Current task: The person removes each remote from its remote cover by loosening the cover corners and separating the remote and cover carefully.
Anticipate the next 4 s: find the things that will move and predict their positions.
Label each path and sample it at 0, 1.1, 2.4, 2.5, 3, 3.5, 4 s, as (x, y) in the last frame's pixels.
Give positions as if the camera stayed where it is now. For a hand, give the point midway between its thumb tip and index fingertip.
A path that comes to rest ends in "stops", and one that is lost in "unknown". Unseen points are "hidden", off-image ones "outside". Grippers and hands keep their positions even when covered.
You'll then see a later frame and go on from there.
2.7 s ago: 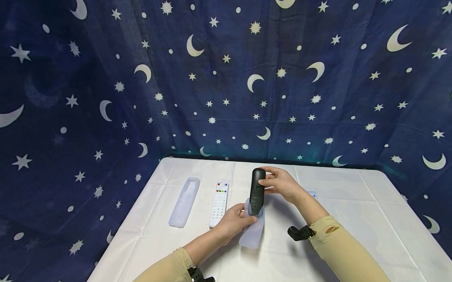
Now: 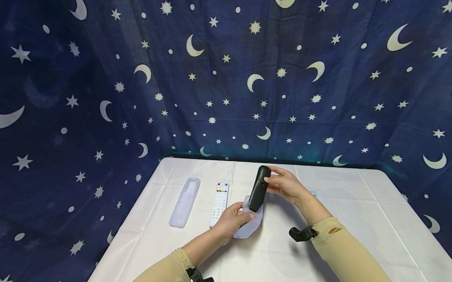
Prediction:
black remote control: (260, 188) (266, 181) (275, 184) (276, 184) (277, 186) (273, 187) (266, 194)
short translucent remote cover: (251, 221) (250, 227) (242, 214) (241, 214) (240, 213) (238, 212) (237, 210)
left hand: (255, 214) (252, 218) (244, 205) (243, 204) (242, 203) (240, 203) (238, 201)
right hand: (267, 174) (277, 167) (286, 169) (286, 170) (286, 172) (278, 181) (267, 194)

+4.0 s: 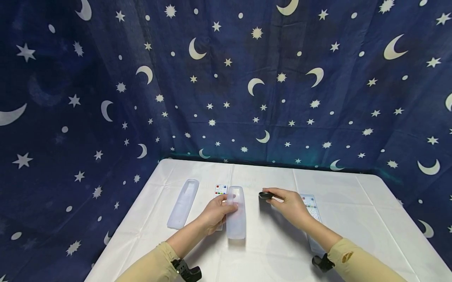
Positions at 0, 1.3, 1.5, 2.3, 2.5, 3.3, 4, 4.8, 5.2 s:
black remote control: (266, 197) (266, 214) stops
short translucent remote cover: (236, 212) (241, 210) (243, 209) (246, 211) (247, 210) (242, 213) (243, 209) stops
left hand: (238, 203) (241, 202) (242, 200) (244, 202) (245, 202) (245, 200) (266, 193) (295, 200) (305, 210)
right hand: (267, 196) (267, 230) (266, 230) (287, 214) (291, 213) (303, 206) (312, 199) (327, 202) (325, 212)

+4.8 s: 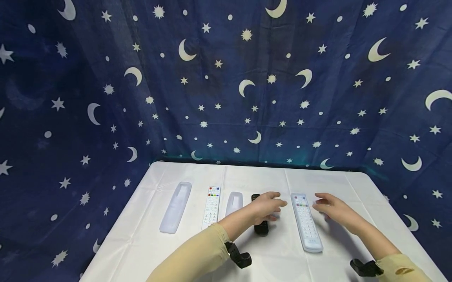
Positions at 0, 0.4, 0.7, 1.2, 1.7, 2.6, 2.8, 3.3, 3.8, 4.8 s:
white remote in translucent cover: (307, 222) (307, 222) (307, 222) (306, 222) (303, 216) (295, 196) (295, 193) (294, 190) stops
left hand: (287, 200) (297, 209) (304, 215) (302, 219) (298, 212) (292, 191) stops
right hand: (318, 201) (316, 210) (315, 215) (315, 218) (311, 210) (303, 192) (303, 190) (302, 188) (303, 187) (303, 190)

